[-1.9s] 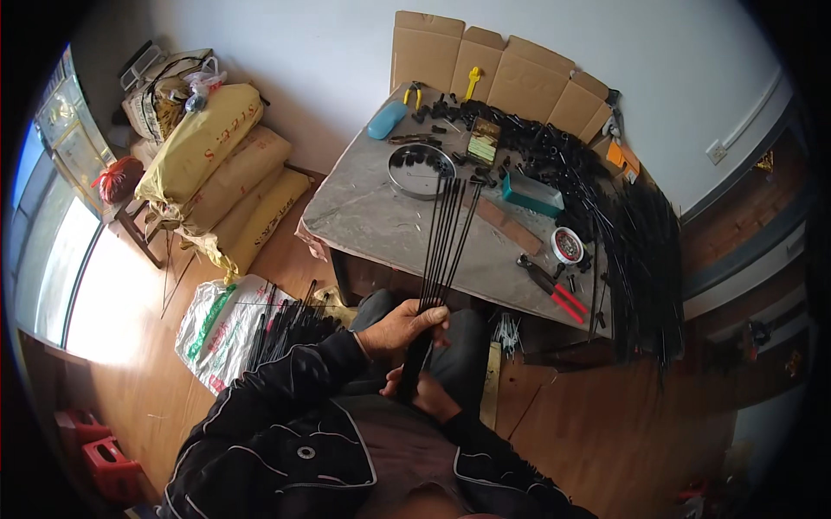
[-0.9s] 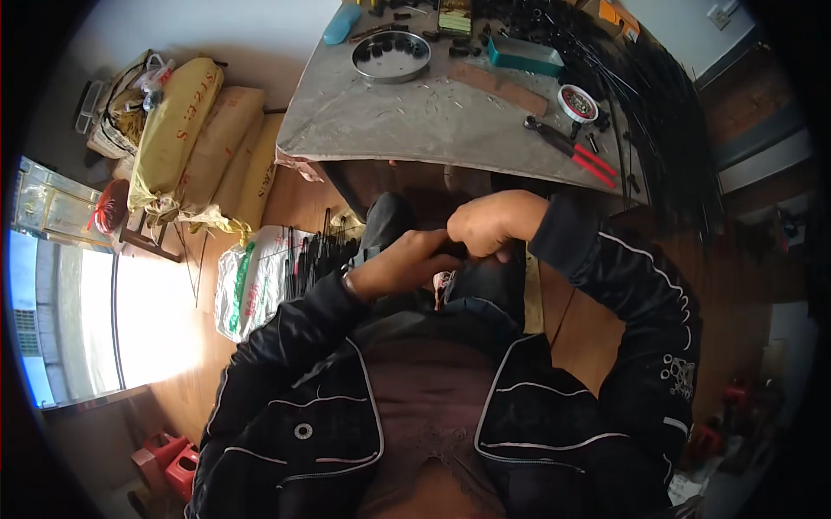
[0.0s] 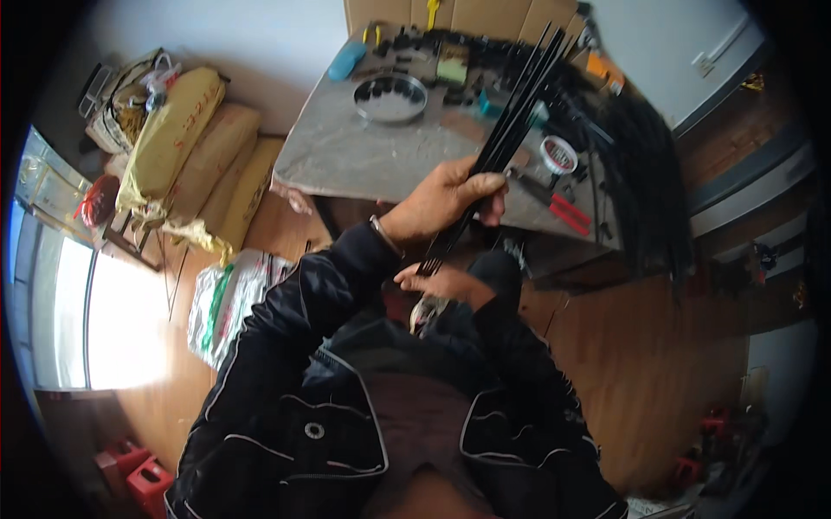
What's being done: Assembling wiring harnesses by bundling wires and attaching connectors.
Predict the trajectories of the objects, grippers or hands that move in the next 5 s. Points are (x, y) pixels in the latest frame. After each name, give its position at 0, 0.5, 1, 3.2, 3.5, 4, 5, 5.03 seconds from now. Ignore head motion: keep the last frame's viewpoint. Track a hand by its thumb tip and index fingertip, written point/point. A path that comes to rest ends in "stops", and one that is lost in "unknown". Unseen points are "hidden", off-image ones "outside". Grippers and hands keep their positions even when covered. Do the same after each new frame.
bundle of thin black rods: (488, 166) (408, 246) (471, 248) (470, 275) (479, 279) (470, 281) (444, 295) (442, 295)
long black plastic sleeve connector: hidden hidden hidden hidden hidden (460, 75) (424, 211) (421, 210)
left hand: (499, 181)/(503, 195) (427, 259)/(434, 264) (475, 257)/(484, 269) (521, 77)/(517, 75) (514, 85)/(512, 79) (464, 89)/(459, 82) (438, 214)/(447, 213) (436, 213)/(446, 213)
right hand: (403, 282)/(399, 276) (409, 353)/(389, 344) (488, 281)/(475, 277) (460, 273)/(451, 263) (466, 278)/(455, 267) (464, 270)/(453, 263) (451, 260)/(439, 258) (448, 260)/(437, 257)

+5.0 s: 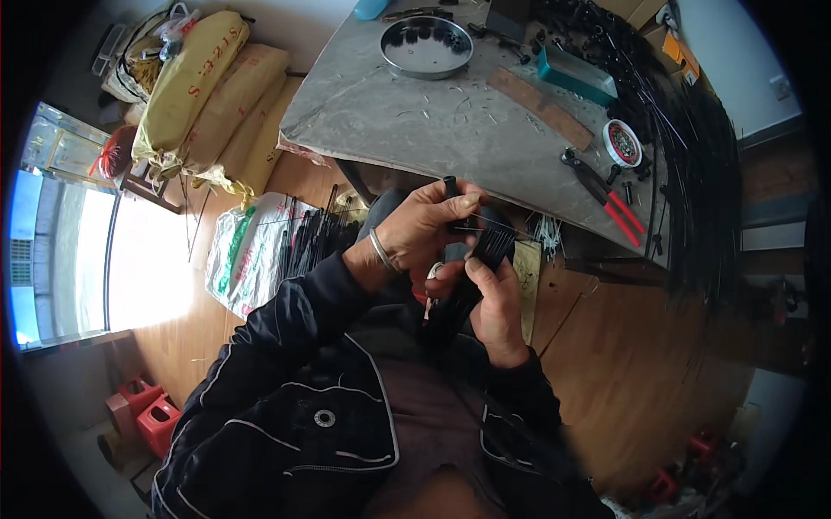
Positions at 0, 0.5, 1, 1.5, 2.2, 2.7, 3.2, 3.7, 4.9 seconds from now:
bundle of thin black rods: (461, 296) (451, 295) (454, 297) (453, 299) (453, 299) (453, 301) (451, 302) (456, 301) (441, 329)
long black plastic sleeve connector: (451, 188) (437, 181) (443, 180) (441, 182) (439, 179) (439, 179) (437, 178) (422, 209) (414, 228)
left hand: (468, 196)/(481, 195) (458, 190)/(471, 186) (468, 192)/(474, 188) (471, 191)/(475, 189) (474, 193)/(478, 191) (476, 194)/(475, 192) (473, 194)/(479, 194) (459, 236)/(463, 218) (452, 249)/(455, 236)
right hand: (475, 256)/(462, 248) (465, 254)/(447, 254) (468, 255)/(447, 259) (467, 255)/(449, 258) (470, 253)/(450, 259) (468, 256)/(450, 263) (458, 256)/(457, 247) (454, 257)/(461, 245) (448, 275)/(435, 276)

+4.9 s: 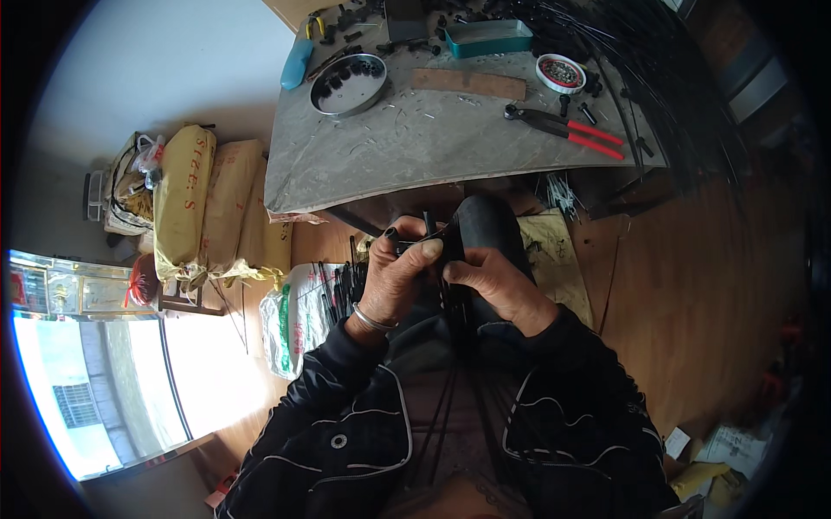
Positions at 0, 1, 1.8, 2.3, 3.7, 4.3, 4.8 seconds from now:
long black plastic sleeve connector: (392, 237) (404, 242) (386, 172) (398, 165) (425, 184) stops
small black plastic notched cap: (430, 227) (442, 232) (441, 213) (441, 214) (440, 222) (437, 224) hidden
left hand: (431, 242)/(432, 229) (437, 247)/(439, 239) (369, 156)/(404, 146) (387, 149)/(423, 146) (422, 184)/(445, 159) (411, 185)/(437, 165) (410, 186)/(433, 170)
right hand: (443, 267)/(439, 273) (448, 276)/(441, 283) (439, 248)/(439, 228) (438, 250)/(439, 238) (437, 245)/(436, 235) (435, 245)/(434, 236) (431, 243)/(433, 241)

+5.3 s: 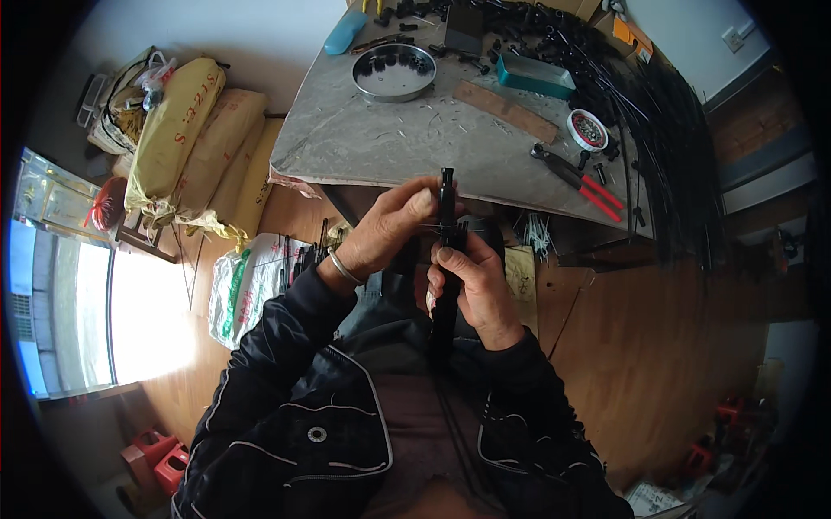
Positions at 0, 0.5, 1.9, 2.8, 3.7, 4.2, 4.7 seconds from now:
bundle of thin black rods: (443, 318) (443, 309) (447, 335) (448, 295) (459, 272) (443, 257) (454, 263)
long black plastic sleeve connector: (447, 197) (443, 202) (462, 218) (469, 183) (500, 162) (483, 151) (488, 149)
left hand: (434, 196)/(454, 188) (442, 248)/(443, 222) (443, 260)/(459, 234) (423, 227)/(442, 189) (478, 293)/(486, 288) (451, 214)/(460, 210) (460, 198)/(469, 196)
right hand: (443, 249)/(440, 245) (434, 262)/(441, 250) (449, 270)/(441, 266) (460, 232)/(445, 226) (479, 219)/(471, 215) (463, 197)/(459, 194) (465, 198)/(462, 192)

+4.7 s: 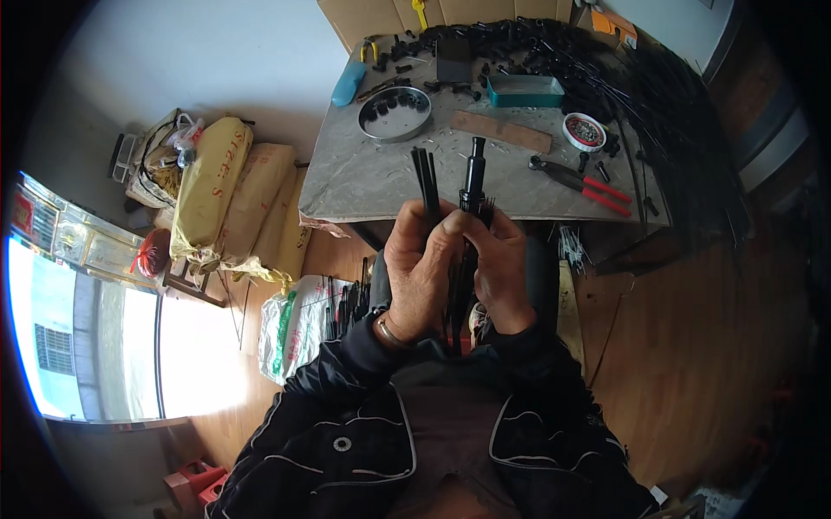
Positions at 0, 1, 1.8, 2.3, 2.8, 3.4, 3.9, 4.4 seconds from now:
bundle of thin black rods: (454, 279) (453, 252) (465, 306) (455, 312) (460, 315) (460, 319) (469, 321) (467, 322)
long black plastic sleeve connector: (474, 171) hidden (457, 218) (447, 224) (450, 221) (450, 229) (461, 238) (464, 252)
left hand: (444, 219)/(456, 216) (435, 229)/(461, 238) (454, 248)/(462, 223) (453, 260)/(455, 241) (459, 257)/(457, 238) (456, 264)/(454, 243) (459, 277)/(464, 253) (463, 291)/(473, 266)
right hand: (461, 219)/(458, 214) (454, 230)/(445, 221) (457, 262)/(451, 258) (451, 272)/(458, 265) (448, 277)/(455, 270) (452, 282)/(451, 283) (462, 285)/(455, 285) (461, 299)/(448, 277)

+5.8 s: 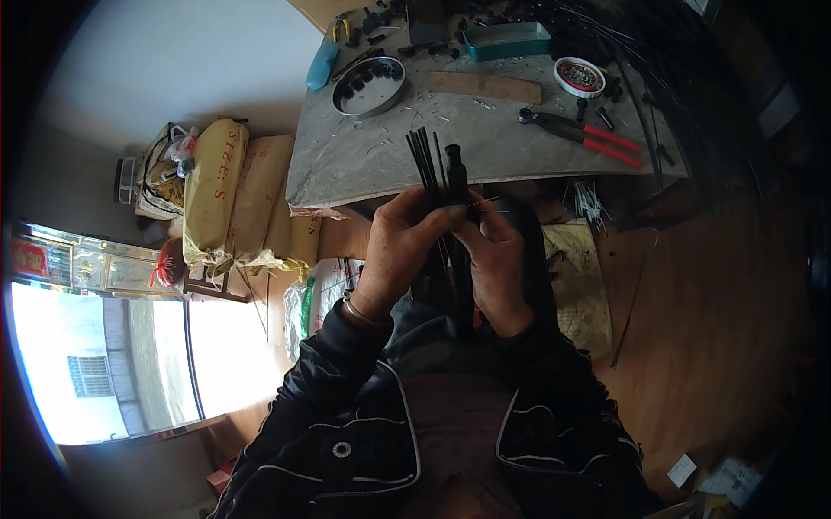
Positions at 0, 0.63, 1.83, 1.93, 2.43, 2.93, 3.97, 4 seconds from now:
bundle of thin black rods: (454, 266) (455, 273) (453, 284) (451, 285) (449, 289) (444, 282) stops
long black plastic sleeve connector: (457, 176) (454, 181) (448, 187) (447, 186) (443, 193) (438, 188) (441, 202) (442, 202)
left hand: (456, 211)/(458, 194) (456, 218)/(452, 203) (444, 225)/(444, 207) (443, 225)/(444, 207) (446, 230)/(446, 209) (439, 226)/(448, 203) (432, 236)/(455, 218) (434, 233)/(456, 217)
right hand: (455, 218)/(459, 190) (454, 238)/(462, 236) (449, 244)/(459, 248) (449, 243)/(459, 248) (447, 242)/(456, 247) (441, 248)/(454, 251) (438, 257)/(453, 235) (438, 254)/(453, 231)

